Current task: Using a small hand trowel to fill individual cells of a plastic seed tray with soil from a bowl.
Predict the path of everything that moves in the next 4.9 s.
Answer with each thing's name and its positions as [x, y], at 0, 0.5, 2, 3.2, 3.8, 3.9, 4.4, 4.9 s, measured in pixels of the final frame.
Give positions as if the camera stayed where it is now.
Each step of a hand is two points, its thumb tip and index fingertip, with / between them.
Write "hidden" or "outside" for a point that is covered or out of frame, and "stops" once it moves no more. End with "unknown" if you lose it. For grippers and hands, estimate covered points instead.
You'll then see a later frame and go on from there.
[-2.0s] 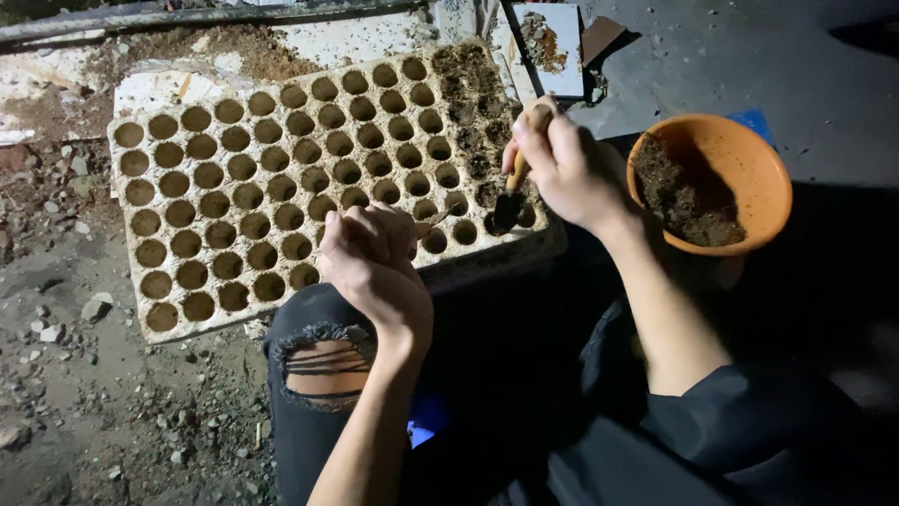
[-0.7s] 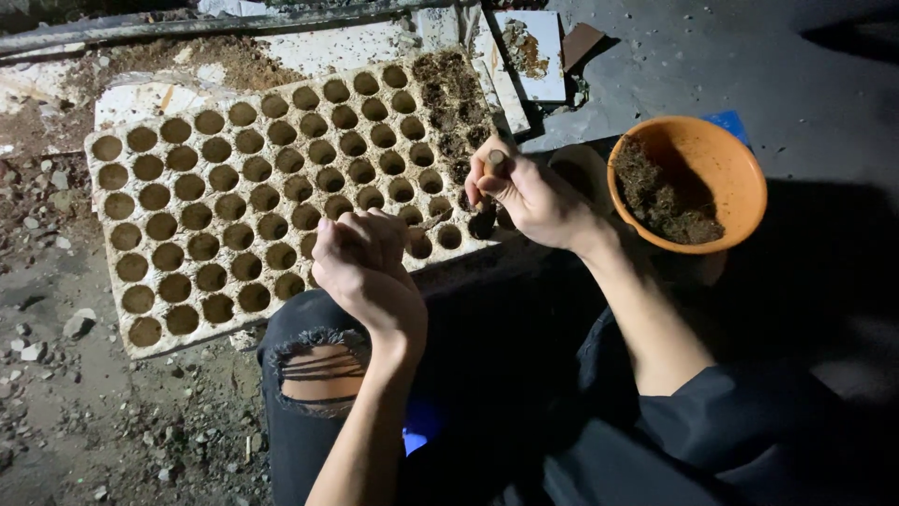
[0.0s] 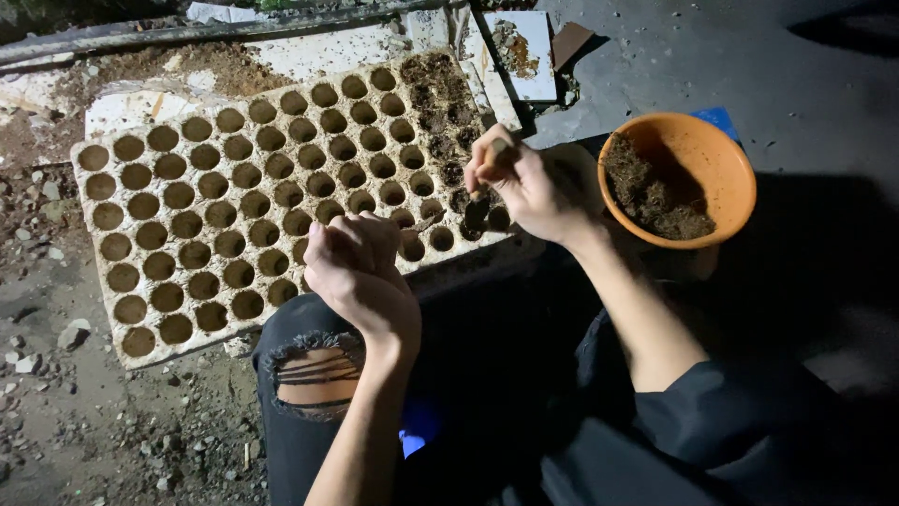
small trowel with wooden handle and wide blade: [482, 190] [485, 184] [509, 172] [513, 197] [502, 199] [494, 204] [490, 203] [486, 200]
right hand: [476, 162]/[480, 175] [474, 152]/[476, 158] [523, 129]/[523, 143] [500, 156]/[508, 187] [477, 175]/[494, 191] [470, 181]/[487, 194] [471, 181]/[487, 192] [472, 172]/[481, 191]

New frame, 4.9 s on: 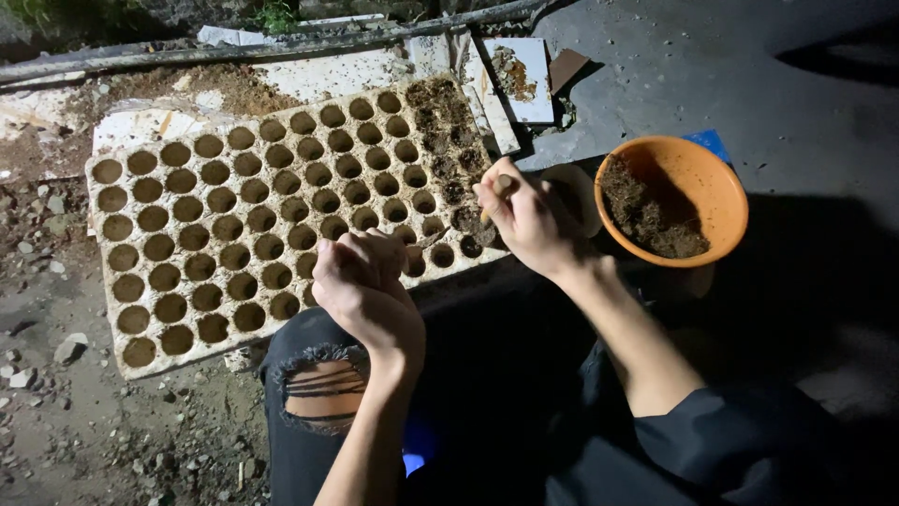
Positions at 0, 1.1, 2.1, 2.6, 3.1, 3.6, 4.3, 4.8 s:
small trowel with wooden handle and wide blade: [487, 215] [496, 215] [529, 195] [528, 196] [528, 194] [532, 196] [523, 199] [525, 194]
small trowel with wooden handle and narrow pointed blade: [409, 249] [408, 254] [437, 254] [446, 256] [455, 255] [448, 251] [458, 253] [461, 253]
left hand: [326, 237]/[373, 291] [331, 239]/[373, 294] [396, 235]/[417, 286] [429, 249]/[447, 296] [471, 256]/[458, 305] [430, 245]/[440, 295] [457, 243]/[464, 296] [461, 253]/[471, 299]
right hand: [474, 188]/[482, 207] [494, 174]/[497, 199] [547, 138]/[548, 162] [546, 139]/[544, 161] [546, 140]/[544, 161] [547, 136]/[549, 163] [534, 139]/[534, 164] [539, 139]/[538, 165]

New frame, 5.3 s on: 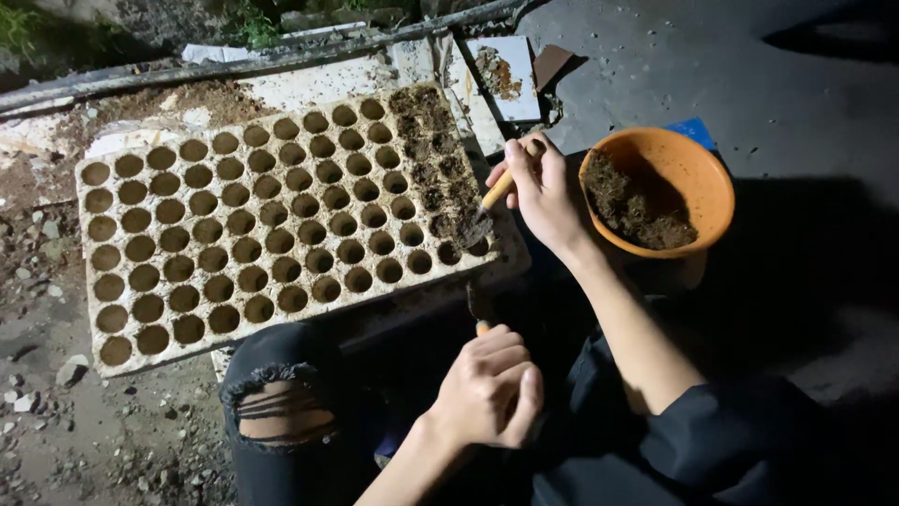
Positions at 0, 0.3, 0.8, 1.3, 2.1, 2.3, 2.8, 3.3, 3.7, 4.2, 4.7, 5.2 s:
small trowel with wooden handle and wide blade: [493, 197] [477, 203] [467, 210] [464, 212] [471, 210] [483, 199] [466, 215] [482, 231] [491, 226] [470, 232] [434, 226] [436, 226]
left hand: [531, 374]/[519, 395] [543, 375]/[530, 394] [543, 375]/[528, 394] [544, 375]/[530, 395] [545, 375]/[531, 393] [545, 373]/[530, 393] [547, 375]/[532, 392] [549, 375]/[535, 392] stops
right hand: [512, 146]/[507, 162] [495, 154]/[494, 163] [472, 162]/[474, 170] [464, 173]/[465, 180] [475, 161]/[479, 172] [493, 148]/[496, 157] [459, 179]/[465, 177] [473, 209]/[494, 228] [483, 180]/[502, 215] [443, 186]/[470, 229] [389, 213]/[432, 230] [389, 206]/[424, 224]

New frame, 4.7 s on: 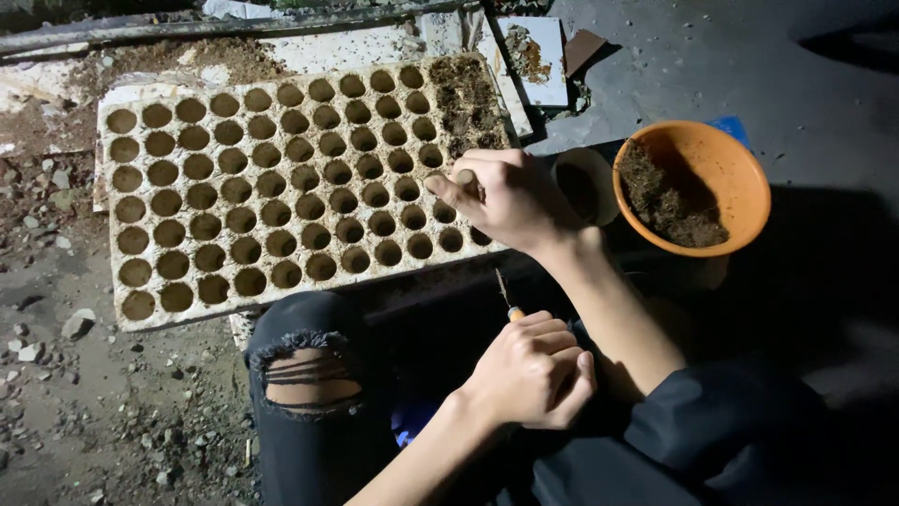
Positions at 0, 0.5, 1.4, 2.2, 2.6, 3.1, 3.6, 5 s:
small trowel with wooden handle and wide blade: [472, 201] [472, 201] [474, 191] [543, 187] [517, 192] [515, 193] [514, 192] [538, 237]
small trowel with wooden handle and narrow pointed blade: [513, 309] [509, 309] [508, 311] [528, 316] [526, 312] [527, 313] [527, 314] [522, 293]
left hand: [587, 363]/[569, 376] [583, 363]/[570, 373] [582, 363]/[567, 373] [604, 374]/[585, 384] [599, 370]/[583, 380] [601, 372]/[583, 382] [602, 372]/[581, 384] [593, 356]/[574, 358]
right hand: [429, 183]/[467, 205] [427, 176]/[459, 199] [447, 170]/[456, 177] [575, 121]/[558, 174] [520, 146]/[522, 178] [516, 146]/[533, 193] [509, 155]/[526, 188] [518, 257]/[518, 238]

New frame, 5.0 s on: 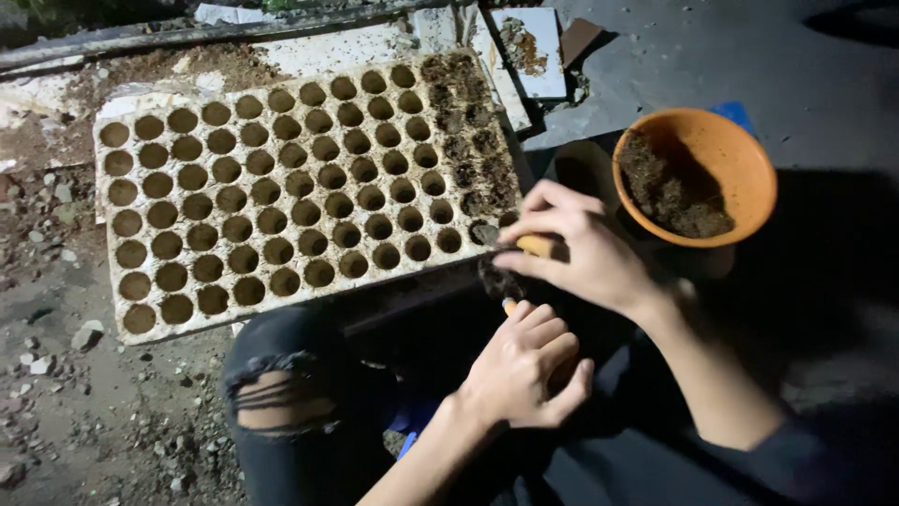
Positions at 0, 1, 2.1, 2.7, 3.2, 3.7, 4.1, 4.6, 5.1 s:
small trowel with wooden handle and wide blade: [523, 243] [523, 264] [515, 252] [509, 249] [514, 233] [517, 239] stops
left hand: [583, 366]/[563, 368] [594, 371]/[590, 360] [593, 379]/[595, 351] [577, 369]/[582, 337] [571, 357]/[561, 354] [574, 360]/[577, 339] [574, 361]/[580, 337] [576, 360]/[583, 332] [581, 367]/[588, 330]
right hand: [503, 265]/[502, 245] [510, 265]/[512, 262] [500, 251]/[509, 250] [493, 260]/[499, 255] [510, 228]/[514, 232] [501, 238]/[511, 248] stops

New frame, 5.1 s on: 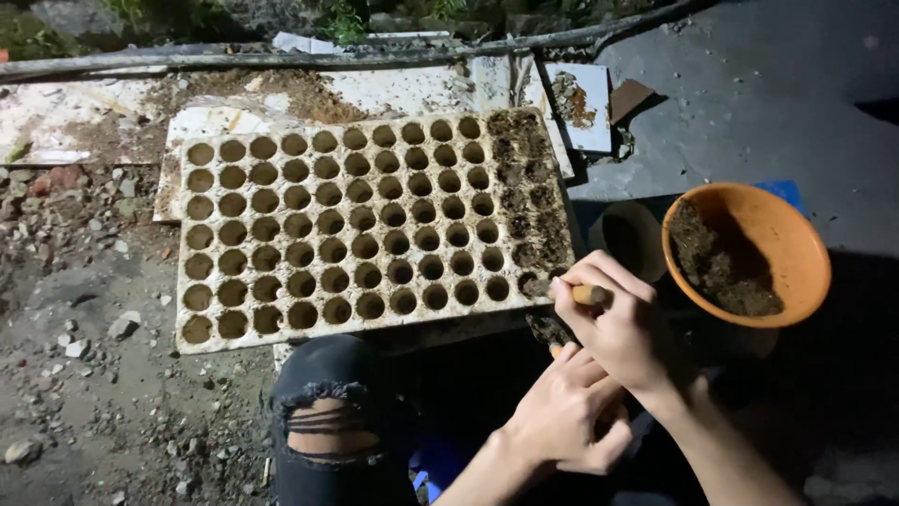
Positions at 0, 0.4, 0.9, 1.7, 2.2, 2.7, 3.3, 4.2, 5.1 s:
small trowel with wooden handle and wide blade: [569, 291] [565, 297] [560, 302] [570, 283] [571, 275] [670, 207] [786, 250] [751, 234] [747, 224]
small trowel with wooden handle and narrow pointed blade: [555, 347] [559, 353] [555, 351] [537, 362] [529, 336] [544, 331] [567, 347] [569, 342] [571, 340]
left hand: [620, 425]/[630, 387] [622, 430]/[635, 384] [626, 423]/[631, 378] [605, 443]/[588, 433] [575, 382]/[563, 404] [580, 387]/[569, 405] [619, 425]/[608, 433] stops
right hand: [556, 289]/[560, 295] [558, 296]/[560, 300] [552, 302]/[554, 304] [575, 285]/[577, 270] [572, 280]/[584, 262] [705, 198]/[705, 196] [818, 233]/[885, 225] [778, 234]/[775, 236] [785, 229]/[787, 235]

